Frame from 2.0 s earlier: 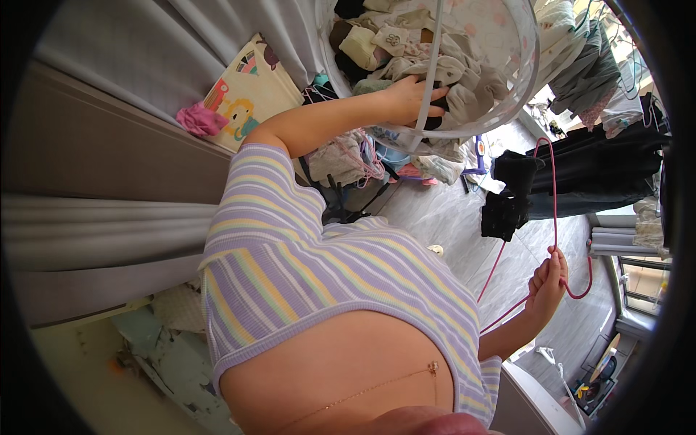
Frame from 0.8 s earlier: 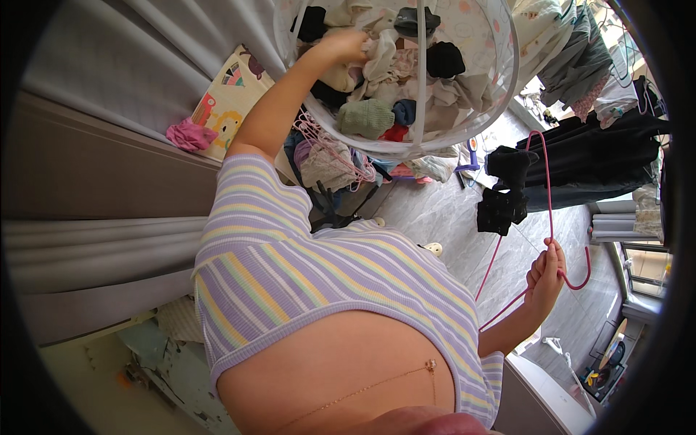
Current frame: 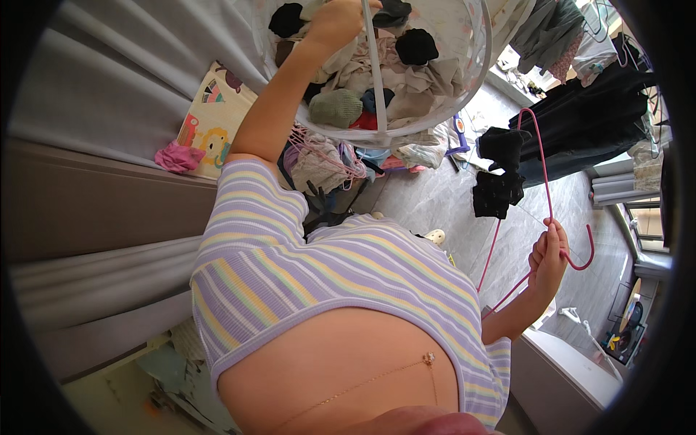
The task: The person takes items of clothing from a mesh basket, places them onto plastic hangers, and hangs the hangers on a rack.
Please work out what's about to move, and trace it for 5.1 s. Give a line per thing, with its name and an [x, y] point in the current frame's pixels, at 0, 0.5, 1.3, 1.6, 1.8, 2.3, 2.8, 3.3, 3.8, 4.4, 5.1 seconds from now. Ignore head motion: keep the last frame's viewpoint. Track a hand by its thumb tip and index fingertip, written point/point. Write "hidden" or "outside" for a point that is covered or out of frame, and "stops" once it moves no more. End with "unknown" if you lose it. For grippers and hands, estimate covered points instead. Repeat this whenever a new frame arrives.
pink plastic hanger with black socks: [550, 215] [550, 216] [550, 218] [552, 213] [548, 218] [547, 222] [546, 223] [539, 225] [537, 228] [532, 226] [531, 227]
two-tier mesh basket: [375, 65] [375, 65] [375, 65] [379, 95] [383, 94] [425, 80] [425, 94] [445, 92] stops
left hand: [374, 16]/[376, 6] [409, 68]/[416, 38] outside [359, 13]/[357, 9] [336, 8]/[335, 8] [375, 41]/[384, 54] outside/[361, 3] [404, 92]/[408, 78] [379, 104]/[370, 87] [374, 87]/[366, 76] [350, 88]/[349, 91]

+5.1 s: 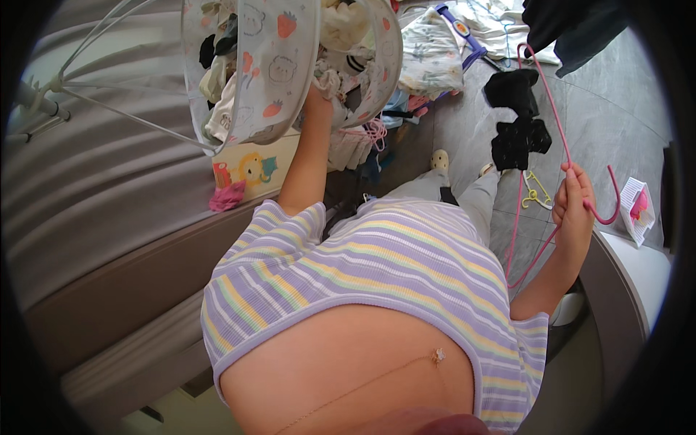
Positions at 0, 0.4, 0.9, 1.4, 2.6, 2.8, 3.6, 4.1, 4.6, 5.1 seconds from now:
left hand: [306, 71]/[312, 71] [345, 96]/[345, 92] [348, 89]/[341, 90] [352, 102]/[348, 96] [301, 75]/[295, 81] [277, 68]/[277, 73] [359, 92]/[359, 81] [298, 82]/[297, 82] [371, 128]/[366, 123] [380, 133]/[378, 119]

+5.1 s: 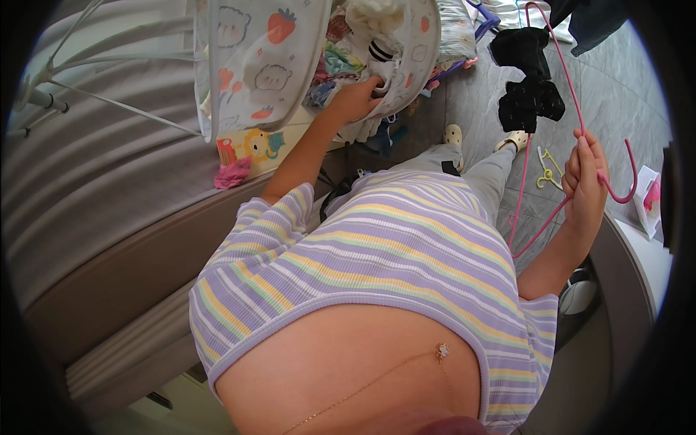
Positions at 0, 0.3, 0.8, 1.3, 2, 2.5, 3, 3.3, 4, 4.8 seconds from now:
pink plastic hanger with black socks: [583, 128] [581, 128] [577, 127] [577, 124] [576, 121] [582, 128] [576, 123] [575, 122] stops
left hand: [383, 99]/[381, 85] [332, 53]/[314, 51] [294, 44]/[284, 43] [290, 47]/[276, 44] [279, 62]/[266, 61] [383, 103]/[381, 92] [302, 31]/[288, 28] [303, 41]/[288, 35] [331, 30]/[320, 23] [305, 48]/[304, 47]

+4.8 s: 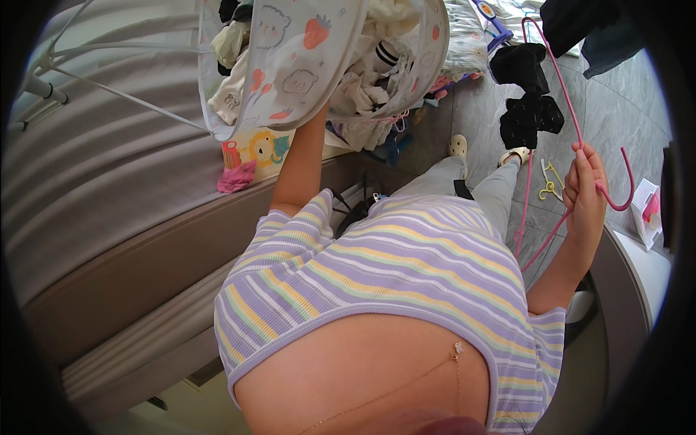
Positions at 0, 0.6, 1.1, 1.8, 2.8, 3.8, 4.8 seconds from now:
pink plastic hanger with black socks: [578, 139] [580, 140] [583, 142] [574, 106] [607, 112] [587, 106] [637, 182]
white sock: hidden [382, 72] [412, 95] [492, 195] [493, 221] [493, 212] [514, 218]
white ribbed sock: hidden hidden hidden [262, 86] [262, 86] [196, 114] [583, 203]
left hand: [317, 57]/[315, 56] [386, 77]/[376, 70] [399, 67]/[409, 64] [526, 185]/[534, 168] [439, 240]/[450, 234] [196, 109]/[191, 62] [529, 219]/[557, 231]

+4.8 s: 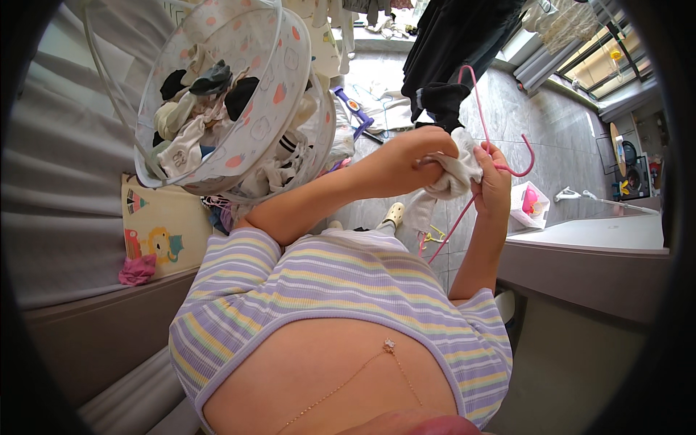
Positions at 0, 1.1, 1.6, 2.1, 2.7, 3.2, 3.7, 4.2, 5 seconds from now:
pink plastic hanger with black socks: [487, 144] [466, 136] [464, 119] [454, 122] [446, 125] [436, 115] [436, 103] [414, 103] [446, 98]
white sock: [420, 212] [424, 210] [420, 203] [414, 209] [411, 220] [421, 215] [433, 210] [424, 216] [400, 205]
white ribbed sock: [459, 166] [382, 113] [379, 181] [371, 172] [400, 184] [398, 165] [412, 155] [407, 166] [401, 172]
left hand: [434, 169]/[450, 161] [320, 102]/[339, 91] [359, 128]/[372, 138] [358, 132]/[373, 141] [406, 154]/[411, 158] [403, 210]/[415, 205] [399, 193]/[418, 196] [391, 199]/[408, 201] [322, 203]/[321, 179]
right hand: [479, 149]/[478, 141] [458, 138]/[457, 139] [463, 120]/[457, 125] [452, 124]/[449, 133] [441, 125]/[438, 131] [428, 115]/[426, 129] [421, 101]/[417, 110] [400, 109]/[397, 124] [448, 103]/[443, 107]

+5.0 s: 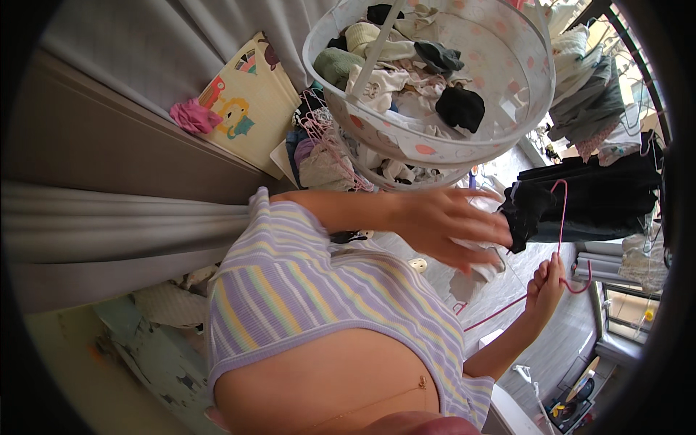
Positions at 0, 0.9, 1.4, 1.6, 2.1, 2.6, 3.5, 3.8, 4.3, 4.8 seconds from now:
pink plastic hanger with black socks: [559, 251] [552, 243] [556, 246] [558, 246] [542, 261] [522, 212] [559, 199] [560, 195] [564, 207] [554, 209]
white sock: [465, 285] [467, 278] [468, 277] [488, 281] [493, 284] hidden hidden hidden hidden hidden
white ribbed sock: [487, 264] [483, 256] [485, 256] [504, 262] [513, 267] [488, 266] [503, 233] [490, 222] [486, 230] [472, 224]
white patterned sock: [397, 50] [425, 39] [321, 52] [412, 177] [469, 240] [432, 245] [467, 252] [469, 267] [452, 276] [442, 280]
left hand: [466, 257]/[489, 246] [409, 36]/[417, 39] [316, 71]/[325, 56] [380, 171]/[400, 167] [471, 251]/[479, 249] [461, 249]/[456, 249] [474, 247]/[485, 258] [477, 265]/[485, 271] [462, 281]/[463, 268] [448, 270]/[459, 277]
right hand: [557, 256]/[552, 254] [551, 247]/[546, 246] [554, 251]/[549, 249] [555, 242]/[549, 250] [555, 228]/[548, 238] [543, 180]/[533, 183] [555, 196]/[550, 204] [557, 194]/[551, 200] [562, 209]/[554, 212] [553, 213]/[546, 214]

